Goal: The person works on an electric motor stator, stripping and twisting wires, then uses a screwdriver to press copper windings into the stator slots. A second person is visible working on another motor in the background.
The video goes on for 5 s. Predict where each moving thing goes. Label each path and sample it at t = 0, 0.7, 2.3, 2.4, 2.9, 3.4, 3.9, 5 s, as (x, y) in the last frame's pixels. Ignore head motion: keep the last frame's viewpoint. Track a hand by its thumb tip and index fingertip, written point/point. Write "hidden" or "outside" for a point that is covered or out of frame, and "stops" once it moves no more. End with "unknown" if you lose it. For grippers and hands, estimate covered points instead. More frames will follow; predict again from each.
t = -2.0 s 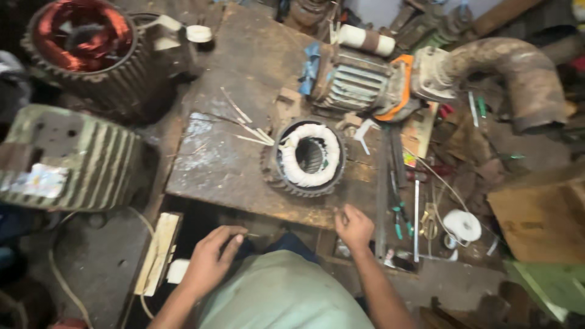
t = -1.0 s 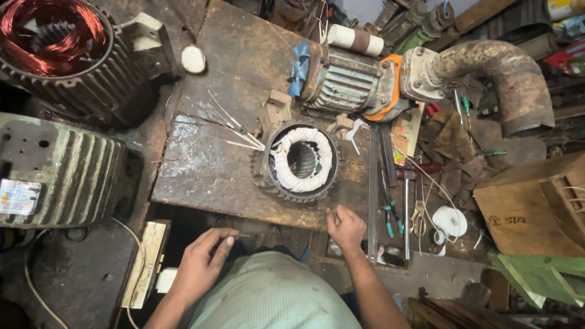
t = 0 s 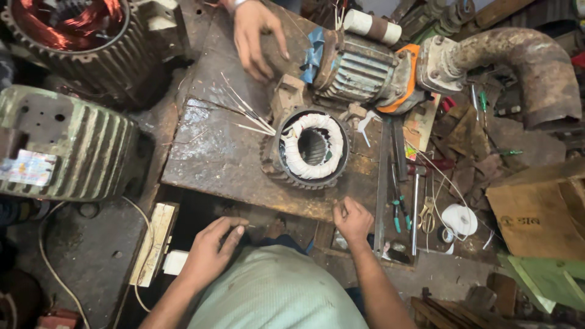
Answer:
stained brown cloth: (470, 137) (470, 137) (470, 137) (470, 137) (510, 184) outside (426, 200) (348, 228)
left hand: (242, 230)/(243, 223) (269, 247)/(270, 237) (250, 232)/(249, 221) (248, 232)/(248, 224) (258, 251)/(255, 240) (466, 284)/(489, 223) (335, 194)/(336, 165) (311, 216)/(312, 199)
right hand: (336, 202)/(344, 208) (333, 202)/(343, 209) (403, 183)/(404, 181) (474, 150)/(476, 154) unknown

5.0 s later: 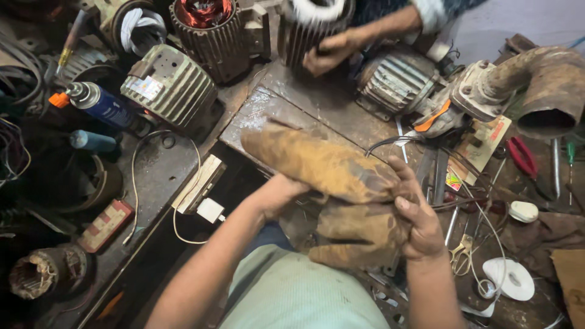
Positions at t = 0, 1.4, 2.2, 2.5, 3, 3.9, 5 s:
stained brown cloth: (338, 187) (367, 213) (311, 190) (319, 190) (315, 226) (310, 151) (286, 110)
left hand: (318, 185)/(325, 176) (345, 210)/(352, 186) (289, 154)/(307, 173) (288, 214)/(270, 164) (274, 204)/(271, 192) (362, 190)/(362, 165) (207, 6)/outside
right hand: (399, 203)/(388, 159) (409, 225)/(414, 190) (356, 186)/(358, 173) (367, 217)/(370, 196) (372, 244)/(367, 230) (399, 190)/(408, 171) (234, 0)/outside

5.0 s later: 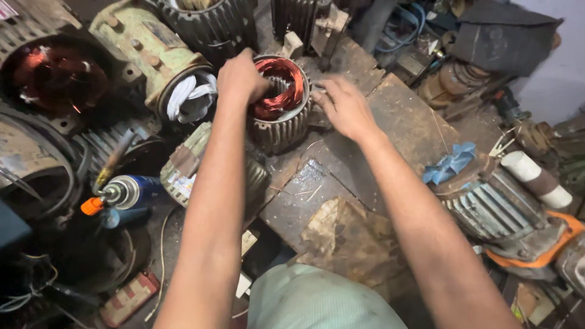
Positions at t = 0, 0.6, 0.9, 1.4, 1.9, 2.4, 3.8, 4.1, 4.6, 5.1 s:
ribbed motor stator with copper windings: (279, 101) (297, 135) (296, 136) (318, 144) (336, 137) (343, 139) (340, 151) (342, 152) (354, 191) (358, 229)
stained brown cloth: (352, 242) (352, 242) (352, 242) (352, 242) (352, 242) (352, 242) (359, 246) (359, 243) (375, 265) (352, 297)
left hand: (273, 79)/(253, 48) (278, 128)/(282, 99) (283, 134)/(284, 97) (340, 178)/(344, 164) (351, 116)/(349, 99) (327, 100)/(303, 105) (390, 108)/(348, 87) (388, 112)/(347, 102) (404, 197)/(376, 180) (376, 292)/(372, 265)
right hand: (310, 87)/(319, 70) (344, 146)/(348, 125) (315, 88)/(334, 80) (367, 147)/(375, 134) (374, 104)/(389, 86) (373, 86)/(375, 71) (341, 275)/(359, 247) (335, 264)/(350, 234) (383, 269)/(400, 253) (411, 262)/(420, 228)

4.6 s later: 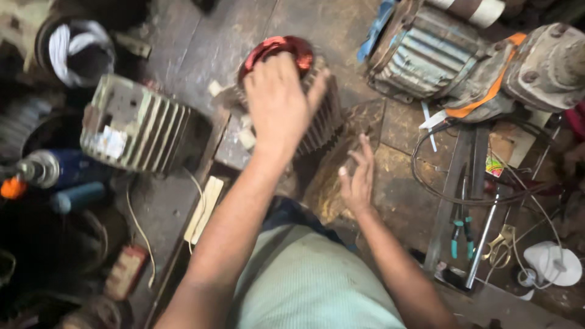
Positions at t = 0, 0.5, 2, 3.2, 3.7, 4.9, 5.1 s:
ribbed motor stator with copper windings: (288, 96) (309, 143) (329, 163) (344, 175) (348, 177) (340, 180) (340, 180)
stained brown cloth: (338, 164) (311, 215) stops
left hand: (324, 73)/(288, 66) (335, 183)/(318, 157) (291, 140)/(289, 136) (312, 197)/(328, 181) (340, 210)/(338, 190) (289, 254)/(287, 242) (310, 243)/(313, 228)
right hand: (340, 162)/(354, 141) (351, 137)/(354, 103) (376, 131)/(350, 122) (508, 234)/(516, 228) (561, 186)/(570, 164) unknown

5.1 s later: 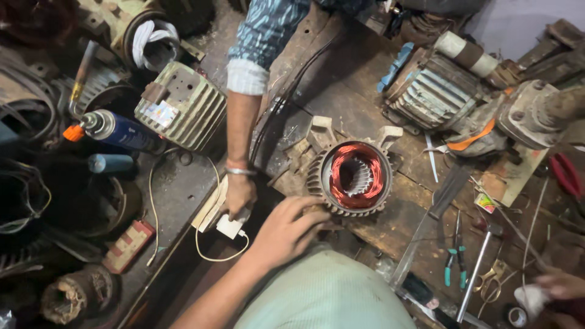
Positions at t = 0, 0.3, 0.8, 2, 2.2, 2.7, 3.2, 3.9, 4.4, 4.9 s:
long red-handled screwdriver: hidden (439, 228) (512, 268) (466, 307) (462, 300) (455, 289) (447, 247) (441, 311) (413, 262) (381, 304)
left hand: (319, 230)/(325, 214) (339, 203)/(343, 185) (354, 191)/(359, 170) (366, 148)/(359, 146) (369, 147)/(359, 143) (364, 144)/(350, 144) (365, 144)/(349, 144) (364, 153)/(362, 141) (337, 199)/(345, 183) (339, 196)/(343, 182)
right hand: (555, 266)/(581, 271) (436, 229)/(444, 216) (552, 309)/(470, 252) (470, 300)/(434, 288) (454, 290)/(435, 275) (454, 270)/(432, 268) (434, 235)/(429, 235) (428, 295)/(434, 291) (381, 239)/(404, 242) (351, 282)/(373, 274)

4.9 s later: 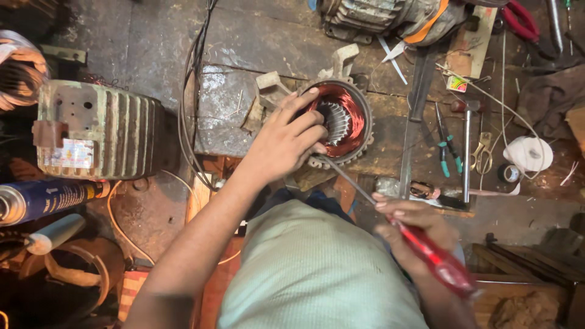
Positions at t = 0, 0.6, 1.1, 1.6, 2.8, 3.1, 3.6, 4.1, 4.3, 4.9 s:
long red-handled screwdriver: (411, 236) (404, 256) (421, 223) (418, 225) (398, 108) (487, 168) (497, 142) (511, 159) (487, 168) (353, 54)
left hand: (325, 151)/(322, 134) (331, 151)/(323, 137) (317, 153)/(331, 142) (313, 154)/(336, 146) (351, 158)/(336, 144) (357, 144)/(337, 146) (347, 139)/(334, 148) (339, 131)/(332, 141) (348, 138)/(338, 141) (356, 140)/(342, 142)
right hand: (375, 231)/(394, 214) (380, 248)/(402, 238) (386, 211)/(401, 207) (383, 215)/(401, 209) (355, 115)/(370, 115) (446, 163)/(448, 162) (454, 131)/(457, 136) (489, 142)/(487, 143) (457, 160)/(461, 157) (332, 67)/(341, 74)

